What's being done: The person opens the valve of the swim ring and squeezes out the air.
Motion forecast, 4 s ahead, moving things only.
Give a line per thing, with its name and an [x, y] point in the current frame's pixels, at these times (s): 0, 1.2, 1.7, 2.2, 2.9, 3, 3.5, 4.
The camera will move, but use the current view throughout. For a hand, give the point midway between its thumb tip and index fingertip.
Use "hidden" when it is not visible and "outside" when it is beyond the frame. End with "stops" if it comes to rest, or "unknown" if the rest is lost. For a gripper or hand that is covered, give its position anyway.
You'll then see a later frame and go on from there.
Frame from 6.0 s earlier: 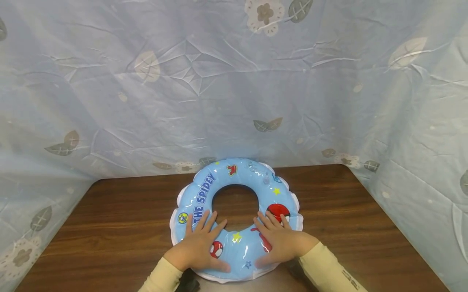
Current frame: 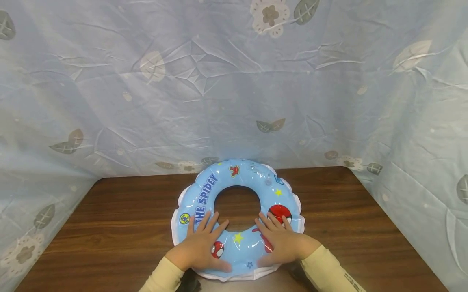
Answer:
right hand: [255, 239] [249, 244] [252, 242] [257, 238] [256, 221] [255, 222] [258, 233] [259, 235]

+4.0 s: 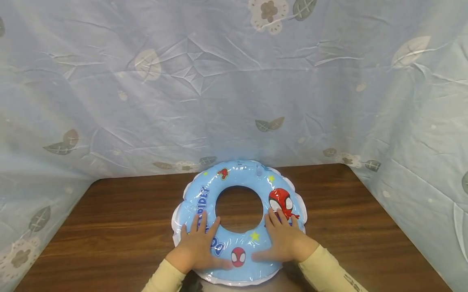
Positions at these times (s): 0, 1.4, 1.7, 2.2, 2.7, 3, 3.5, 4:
right hand: [258, 234] [258, 233] [260, 234] [263, 236] [263, 234] [261, 233] [248, 238] [250, 241]

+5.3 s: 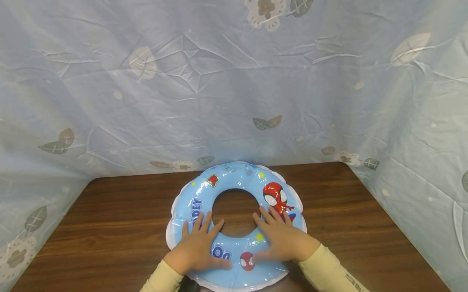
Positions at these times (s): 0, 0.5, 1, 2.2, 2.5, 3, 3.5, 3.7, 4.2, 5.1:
right hand: [251, 235] [252, 238] [253, 238] [269, 221] [256, 228] [249, 238] [253, 241] [254, 242] [258, 240] [252, 232]

